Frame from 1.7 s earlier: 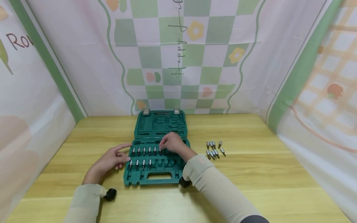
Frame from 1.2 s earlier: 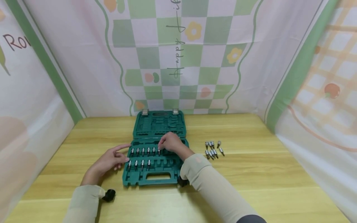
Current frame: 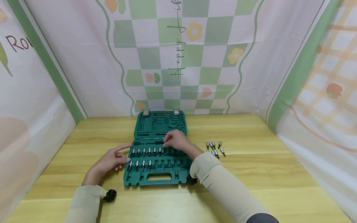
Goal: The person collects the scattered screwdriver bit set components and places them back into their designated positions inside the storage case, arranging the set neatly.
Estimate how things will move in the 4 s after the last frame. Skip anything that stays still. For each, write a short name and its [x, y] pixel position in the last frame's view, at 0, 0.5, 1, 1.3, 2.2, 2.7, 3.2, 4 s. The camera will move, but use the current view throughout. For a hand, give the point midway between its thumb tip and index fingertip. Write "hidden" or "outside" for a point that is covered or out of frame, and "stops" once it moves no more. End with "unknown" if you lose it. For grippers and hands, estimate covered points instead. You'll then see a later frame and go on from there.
right hand: [171, 144] [181, 143] [191, 145] [197, 147] [212, 152] [214, 154] stops

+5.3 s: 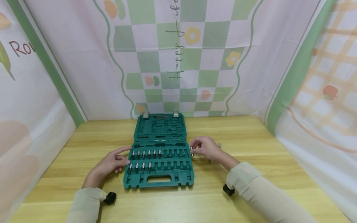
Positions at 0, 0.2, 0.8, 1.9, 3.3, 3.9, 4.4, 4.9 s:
chrome socket with long dark bit: [192, 153] [189, 153] [178, 153] [165, 159] [156, 167] stops
right hand: [198, 150] [195, 150] [185, 152] [170, 157] [163, 163] [163, 164] [163, 164] [165, 160]

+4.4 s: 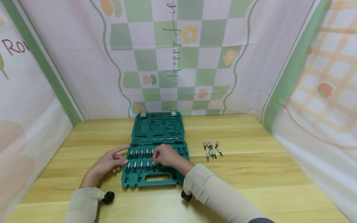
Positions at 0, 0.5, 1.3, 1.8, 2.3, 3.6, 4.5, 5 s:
right hand: [161, 162] [163, 158] [178, 152] [188, 152] [195, 154] [212, 154] [214, 157] [214, 156]

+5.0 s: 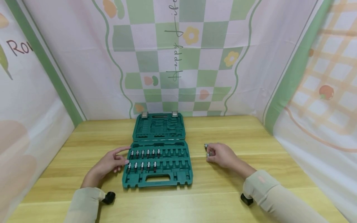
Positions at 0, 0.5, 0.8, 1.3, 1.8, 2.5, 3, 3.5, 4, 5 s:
chrome socket with silver bit: [208, 155] [204, 153] [201, 151] [194, 149] [186, 150] [175, 153] [167, 159] [162, 162] [161, 164] [161, 166]
right hand: [215, 157] [211, 155] [207, 152] [200, 150] [193, 149] [182, 153] [174, 157] [169, 160] [168, 162] [168, 163]

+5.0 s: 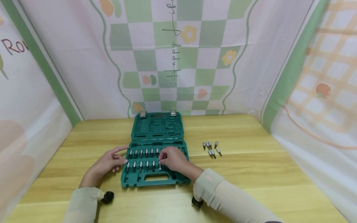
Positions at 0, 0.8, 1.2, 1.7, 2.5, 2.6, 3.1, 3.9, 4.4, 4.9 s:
chrome socket with short dark bit: [204, 146] [204, 146] [204, 146] [204, 146] [204, 146] [204, 146] [204, 144] [203, 144] [199, 144] [190, 143]
right hand: [167, 162] [180, 154] [191, 150] [200, 146] [208, 142] [209, 142] [210, 143] [209, 145] [205, 143] [196, 141]

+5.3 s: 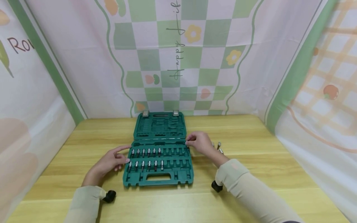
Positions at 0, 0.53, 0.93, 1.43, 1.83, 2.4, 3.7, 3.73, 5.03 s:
chrome socket with short dark bit: [187, 144] [179, 147] [175, 148] [169, 150] [166, 151] stops
right hand: [193, 142] [186, 144] [182, 146] [175, 147] [172, 148] [171, 149] [180, 144] [180, 144] [206, 140]

